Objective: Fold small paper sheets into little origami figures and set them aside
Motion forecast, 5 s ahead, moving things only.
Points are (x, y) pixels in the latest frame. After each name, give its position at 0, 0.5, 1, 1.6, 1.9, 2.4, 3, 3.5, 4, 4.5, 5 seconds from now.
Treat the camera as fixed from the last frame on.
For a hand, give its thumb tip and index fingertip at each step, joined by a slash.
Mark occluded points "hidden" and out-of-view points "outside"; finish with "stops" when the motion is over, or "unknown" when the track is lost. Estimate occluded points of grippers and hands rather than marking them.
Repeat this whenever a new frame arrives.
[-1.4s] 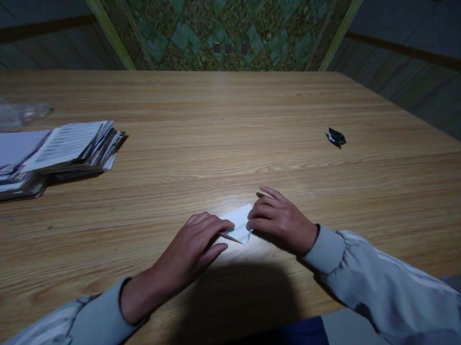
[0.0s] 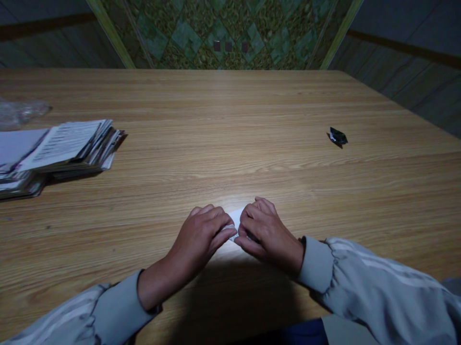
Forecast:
small white folded paper: (235, 222) (236, 222) (234, 223) (235, 222) (236, 222) (234, 224) (231, 223) (230, 222) (235, 226) (228, 235) (226, 235)
left hand: (236, 230)/(229, 233) (236, 227)/(230, 232) (234, 227)/(228, 236) (237, 226)/(228, 231) (239, 228)/(230, 231) (240, 230)/(230, 225) (240, 230)/(224, 223) (219, 262)/(239, 243) (214, 270)/(241, 250) (199, 280)/(229, 262) (205, 271)/(225, 256)
right hand: (234, 237)/(243, 237) (236, 234)/(241, 234) (237, 232)/(240, 234) (234, 236)/(240, 235) (234, 238)/(241, 235) (235, 240)/(241, 234) (234, 243)/(233, 226) (233, 240)/(233, 227) (256, 246)/(249, 239) (238, 247)/(241, 244) (234, 243)/(239, 243)

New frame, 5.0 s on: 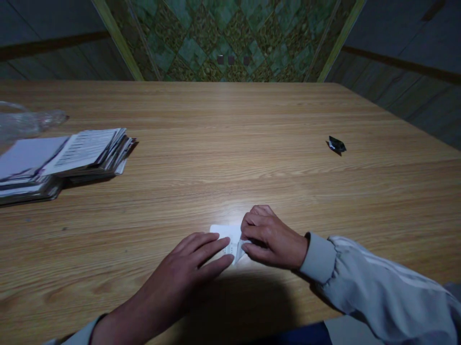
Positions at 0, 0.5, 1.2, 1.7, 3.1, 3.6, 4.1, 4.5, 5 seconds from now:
small white folded paper: (233, 239) (235, 222) (235, 224) (234, 223) (234, 222) (233, 224) (239, 231) (235, 238) (231, 240)
left hand: (213, 273)/(233, 258) (228, 239)/(226, 245) (228, 235)/(221, 241) (229, 232)/(219, 236) (225, 228)/(217, 231) (238, 268)/(240, 242) (227, 280)/(243, 255) (216, 281)/(238, 263) (211, 283)/(234, 266)
right hand: (242, 246)/(246, 246) (249, 229)/(244, 227) (238, 241)/(245, 244) (239, 239)/(246, 242) (238, 236)/(244, 237) (240, 235)/(244, 238) (259, 241)/(256, 241) (247, 253)/(246, 250) (242, 246)/(241, 246)

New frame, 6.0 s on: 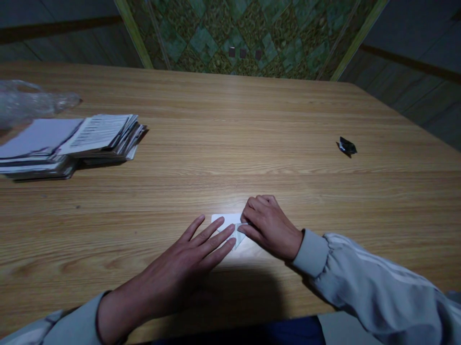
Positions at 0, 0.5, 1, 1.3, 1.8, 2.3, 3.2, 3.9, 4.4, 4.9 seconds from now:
small white folded paper: (235, 227) (234, 228) (234, 226) (244, 207) (242, 205) (243, 205) (242, 205) (241, 205) (241, 205) (248, 211)
left hand: (207, 283)/(237, 245) (208, 282)/(235, 246) (217, 276)/(238, 244) (235, 260)/(246, 225) (228, 249)/(247, 225) (230, 252)/(245, 225) (231, 251)/(245, 224) (232, 248)/(242, 223) (232, 249)/(243, 225) (235, 250)/(250, 230)
right hand: (236, 227)/(245, 225) (235, 228)/(245, 225) (238, 221)/(248, 219) (257, 208)/(255, 210) (251, 225)/(244, 219) (260, 221)/(250, 213) (251, 225)/(238, 219) (255, 225)/(238, 218) (255, 220)/(241, 213) (252, 210)/(252, 202)

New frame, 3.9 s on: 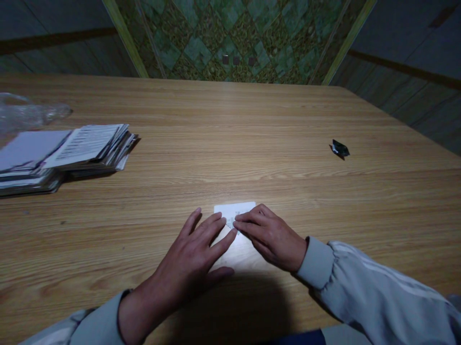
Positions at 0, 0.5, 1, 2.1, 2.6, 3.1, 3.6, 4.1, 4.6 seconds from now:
small white folded paper: (235, 214) (234, 213) (242, 220) (244, 223) (244, 224) (244, 224) (245, 226) (248, 229) (248, 230)
left hand: (226, 260)/(236, 233) (226, 261)/(237, 235) (230, 262)/(244, 240) (231, 263)/(247, 246) (231, 262)/(247, 245) (231, 261)/(248, 245) (229, 252)/(245, 243) (237, 251)/(242, 238) (236, 255)/(242, 239)
right hand: (249, 234)/(231, 228) (249, 230)/(234, 223) (246, 218)/(246, 210) (249, 224)/(253, 215) (251, 216)/(252, 215) (250, 216)/(250, 216) (250, 219)/(252, 221) (247, 222)/(252, 224) (259, 221)/(263, 225)

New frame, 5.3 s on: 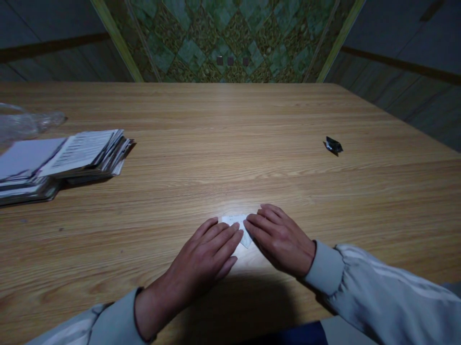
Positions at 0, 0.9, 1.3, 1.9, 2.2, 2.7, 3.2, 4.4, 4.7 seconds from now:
small white folded paper: (243, 228) (243, 229) (242, 228) (240, 228) (241, 228) (241, 229) (241, 229) (238, 221) (238, 219)
left hand: (232, 251)/(243, 235) (227, 244)/(232, 233) (230, 224)/(232, 214) (238, 229)/(232, 219) (237, 231)/(235, 219) (239, 233)/(235, 223) (236, 231)/(229, 230) (233, 235)/(227, 237) (228, 229)/(225, 234)
right hand: (253, 234)/(244, 232) (257, 227)/(261, 229) (250, 226)/(253, 214) (245, 231)/(241, 213) (245, 231)/(241, 219) (241, 233)/(237, 218) (243, 228)/(243, 221) (243, 226)/(247, 228) (247, 228)/(248, 227)

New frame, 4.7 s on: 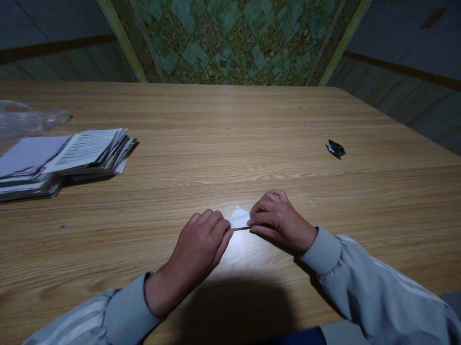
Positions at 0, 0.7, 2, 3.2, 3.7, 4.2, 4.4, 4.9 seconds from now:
small white folded paper: (240, 219) (241, 219) (243, 218) (240, 221) (237, 219) (236, 197) (233, 198) (235, 205)
left hand: (230, 230)/(226, 235) (230, 224)/(224, 230) (232, 241)/(244, 231) (214, 246)/(226, 236) (216, 233)/(226, 228) (227, 203)/(217, 193) (239, 206)/(230, 187) (240, 213)/(238, 191)
right hand: (248, 229)/(250, 228) (252, 221)/(258, 223) (255, 221)/(262, 219) (252, 233)/(258, 231) (244, 226)/(248, 224) (246, 202)/(240, 203) (241, 205)/(236, 207) (244, 211)/(233, 198)

